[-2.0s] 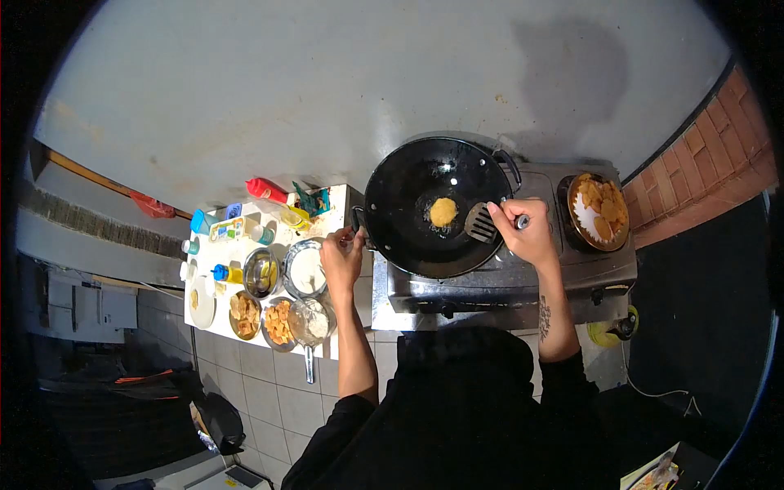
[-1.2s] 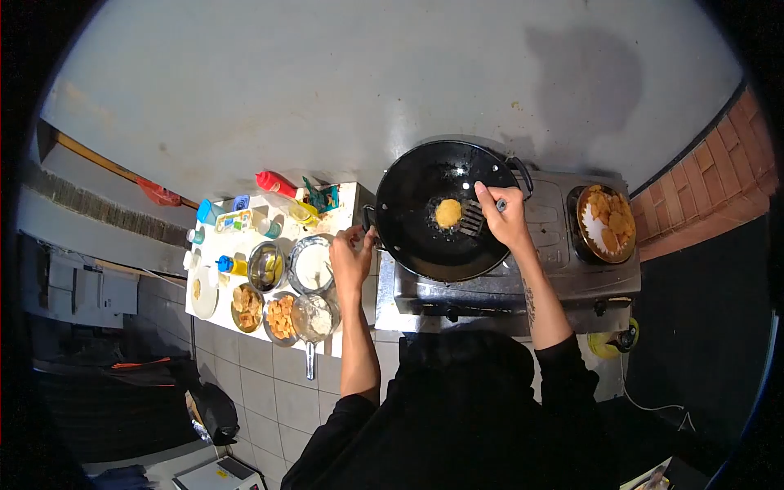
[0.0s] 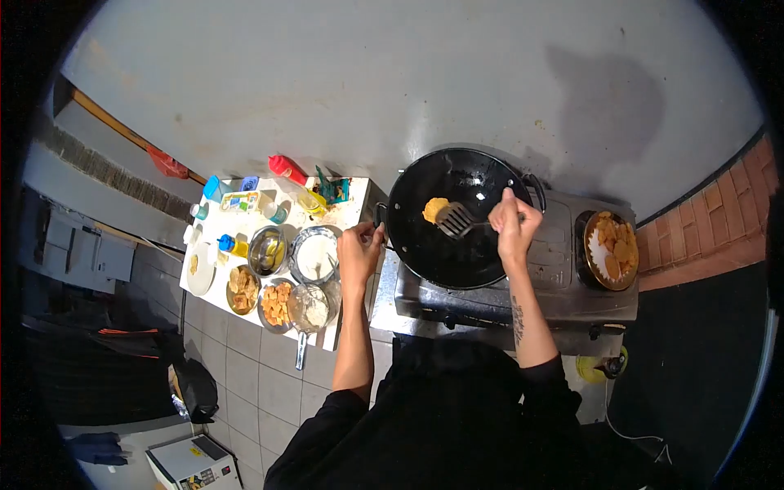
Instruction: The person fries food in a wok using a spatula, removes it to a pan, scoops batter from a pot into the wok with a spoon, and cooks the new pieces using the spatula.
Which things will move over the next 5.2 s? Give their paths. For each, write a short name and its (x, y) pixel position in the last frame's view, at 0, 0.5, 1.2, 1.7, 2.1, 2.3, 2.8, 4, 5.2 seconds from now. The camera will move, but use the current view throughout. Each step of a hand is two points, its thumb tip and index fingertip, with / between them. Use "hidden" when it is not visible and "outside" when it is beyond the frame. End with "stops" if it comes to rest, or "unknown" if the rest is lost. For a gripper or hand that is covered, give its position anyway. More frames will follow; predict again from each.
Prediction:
slotted metal spatula: (467, 223) (480, 236) (479, 236) (481, 236) (477, 233) (475, 222) (492, 224) (476, 221) (487, 226)
round golden fritter: (435, 209) (456, 227) (456, 222) (456, 223) (452, 223) (450, 229) (453, 228) (442, 221) (451, 221)
right hand: (508, 191)/(506, 223) (514, 202)/(515, 234) (511, 204)/(512, 235) (506, 203)/(506, 232) (509, 199)/(511, 229) (509, 186)/(513, 218) (517, 188)/(524, 219) (483, 189)/(496, 215) (496, 194)/(508, 219)

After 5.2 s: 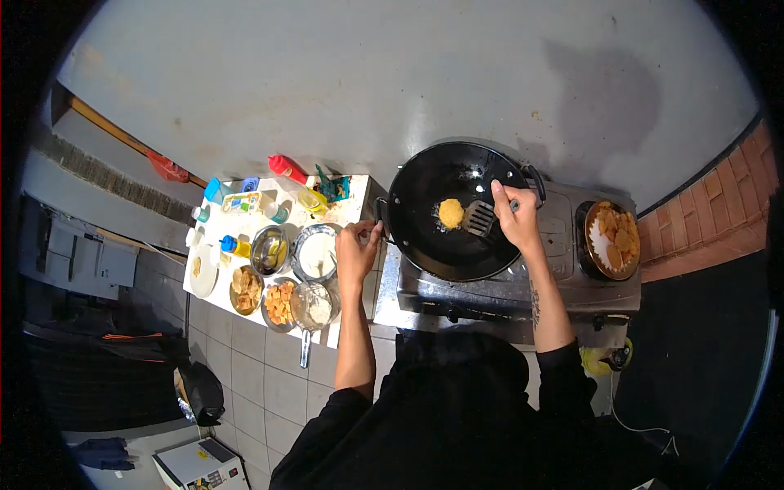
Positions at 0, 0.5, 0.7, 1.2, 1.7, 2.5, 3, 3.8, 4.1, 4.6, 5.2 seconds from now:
slotted metal spatula: (486, 217) (455, 215) (458, 214) (454, 206) (468, 246) (478, 251) (481, 252) (479, 252) (485, 253) (487, 248) (492, 254)
round golden fritter: (451, 213) (419, 203) (421, 204) (421, 200) (431, 239) (451, 255) (453, 251) (451, 250) (454, 254) stops
right hand: (495, 184)/(507, 209) (485, 179)/(484, 206) (494, 180)/(493, 192) (488, 200)/(481, 206) (514, 255)/(504, 252) (522, 306)/(519, 287) (522, 298)/(517, 282) (526, 283)/(519, 270) (537, 266)/(527, 260) (537, 269)/(527, 261) (541, 275)/(533, 268)

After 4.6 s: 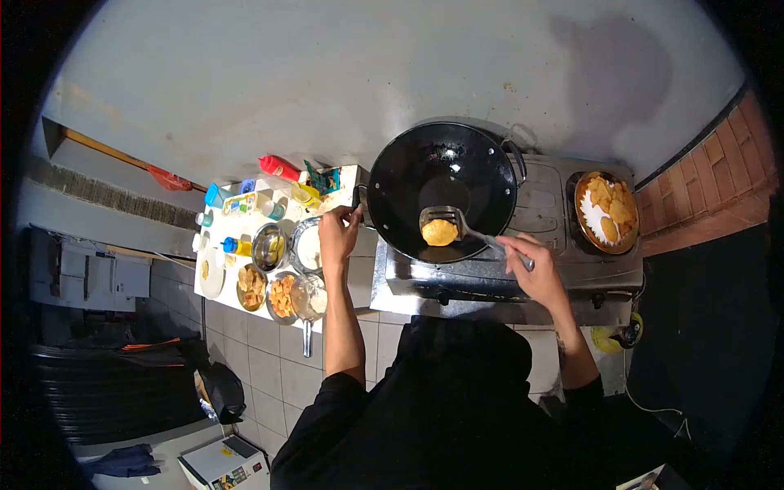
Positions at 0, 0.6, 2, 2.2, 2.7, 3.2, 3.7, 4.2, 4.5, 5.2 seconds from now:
slotted metal spatula: (464, 228) (469, 234) (645, 214) (648, 215) (604, 182) (510, 237) (517, 232) (504, 225) stops
round golden fritter: (440, 232) (440, 235) (620, 215) stops
left hand: (360, 208)/(353, 213) (360, 210)/(354, 213) (361, 203)/(351, 214) (360, 203)/(348, 214) (359, 205)/(351, 209) (359, 202)/(351, 209) (351, 204)/(348, 211) (293, 316)/(294, 319) (305, 335)/(294, 334) (302, 329)/(315, 342)
right hand: (511, 247)/(501, 239) (518, 253)/(508, 246) (662, 246)/(663, 244) (666, 245)/(666, 243) (649, 245)/(648, 231) (562, 285)/(561, 265) (562, 264)/(565, 244) (442, 264)/(435, 259) (339, 309)/(335, 303) (310, 277)/(309, 271)

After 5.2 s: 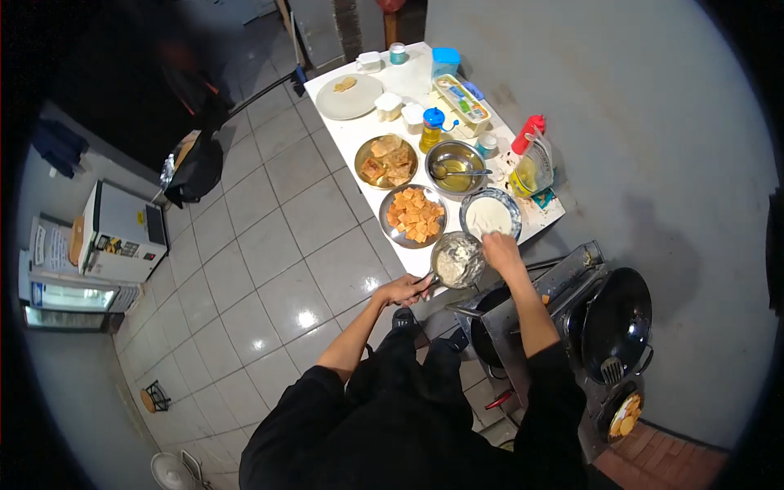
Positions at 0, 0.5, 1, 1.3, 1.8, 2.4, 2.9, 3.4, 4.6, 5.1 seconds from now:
metal saucepan of batter: (457, 260) (518, 247) (594, 273) (612, 292) (623, 302) (626, 301) (625, 308) (625, 314) (630, 322) (619, 285)
metal spoon: (473, 257) (559, 266) (587, 313) (598, 326) (625, 335) (618, 342) (626, 345) (634, 350) (625, 353) (653, 363)
dollop of white batter: hidden hidden hidden hidden hidden hidden hidden hidden (612, 315) (647, 336)
left hand: (433, 282)/(423, 300) (475, 284)/(452, 301) (550, 309)/(527, 314) (574, 322)/(547, 327) (591, 330)/(567, 336) (596, 331)/(571, 337) (593, 337)/(571, 341) (596, 341)/(573, 345) (603, 346)/(580, 355) (592, 314)/(571, 326)
right hand: (483, 250)/(488, 245) (577, 302)/(580, 310) (587, 348)/(577, 354) (594, 354)/(584, 360) (625, 361)/(612, 371) (619, 369)/(610, 377) (627, 368)/(617, 380) (633, 374)/(622, 384) (621, 382)/(610, 389) (641, 397)/(633, 402)

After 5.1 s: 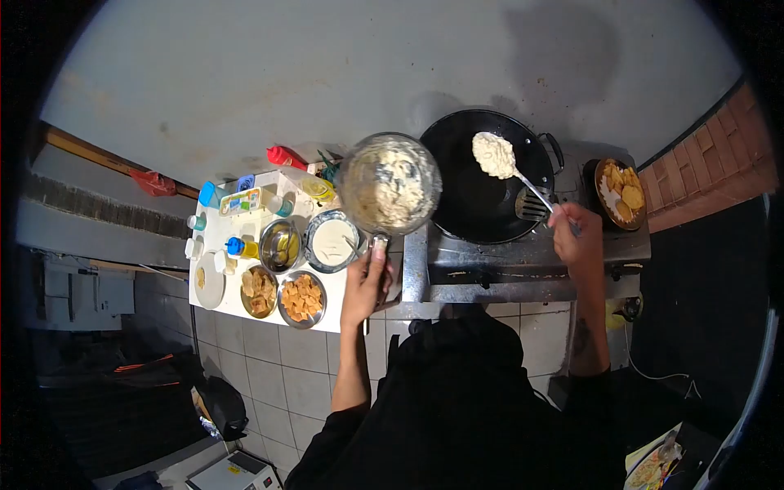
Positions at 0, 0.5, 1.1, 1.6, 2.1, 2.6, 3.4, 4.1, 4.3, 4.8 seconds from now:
metal saucepan of batter: (390, 184) (338, 201) (329, 212) (330, 212) (389, 196) (391, 207) (351, 252) (326, 281) (321, 288) (321, 299)
metal spoon: (516, 173) (494, 186) (502, 183) (510, 184) (497, 167) (437, 210) (371, 294) (345, 319) (339, 329) (341, 329)
dollop of white batter: (492, 154) (482, 178) (481, 186) stops
left hand: (379, 249)/(388, 270) (343, 269)/(357, 285) (336, 277)/(351, 293) (335, 277)/(350, 293) (383, 259)/(390, 284) (386, 275)/(394, 297) (351, 318)/(356, 328) (333, 341)/(342, 347) (330, 346)/(341, 354) (331, 352)/(341, 364)
right hand: (554, 210)/(552, 226) (521, 212)/(519, 207) (525, 200)/(529, 203) (536, 198)/(534, 207) (550, 200)/(546, 216) (469, 237)/(474, 238) (396, 313)/(405, 319) (372, 330)/(380, 346) (366, 338)/(374, 353) (366, 333)/(375, 349)

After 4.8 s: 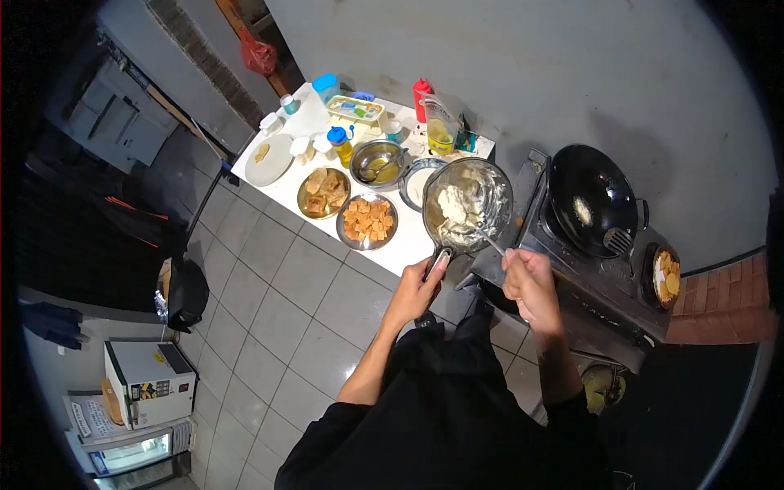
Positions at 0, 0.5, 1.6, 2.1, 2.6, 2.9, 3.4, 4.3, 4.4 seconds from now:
metal saucepan of batter: (468, 205) (478, 209) (517, 214) (544, 197) (555, 175) (558, 171) (557, 170) (547, 163) (545, 164)
metal spoon: (485, 236) (483, 248) (527, 250) (555, 234) (570, 202) (565, 205) (583, 185) (564, 198) (565, 197)
left hand: (444, 260)/(438, 280) (451, 262)/(446, 283) (483, 259)/(473, 281) (513, 239)/(500, 263) (528, 220)/(517, 243) (534, 214)/(523, 236) (535, 211)/(524, 233) (532, 209)/(514, 220) (529, 209)/(511, 219)
right hand: (511, 250)/(508, 269) (510, 265)/(508, 282) (547, 275)/(544, 283) (573, 265)/(570, 272) (591, 235)/(585, 246) (587, 228)/(582, 243) (609, 213)/(603, 228) (587, 217)/(580, 225) (585, 217)/(579, 223)

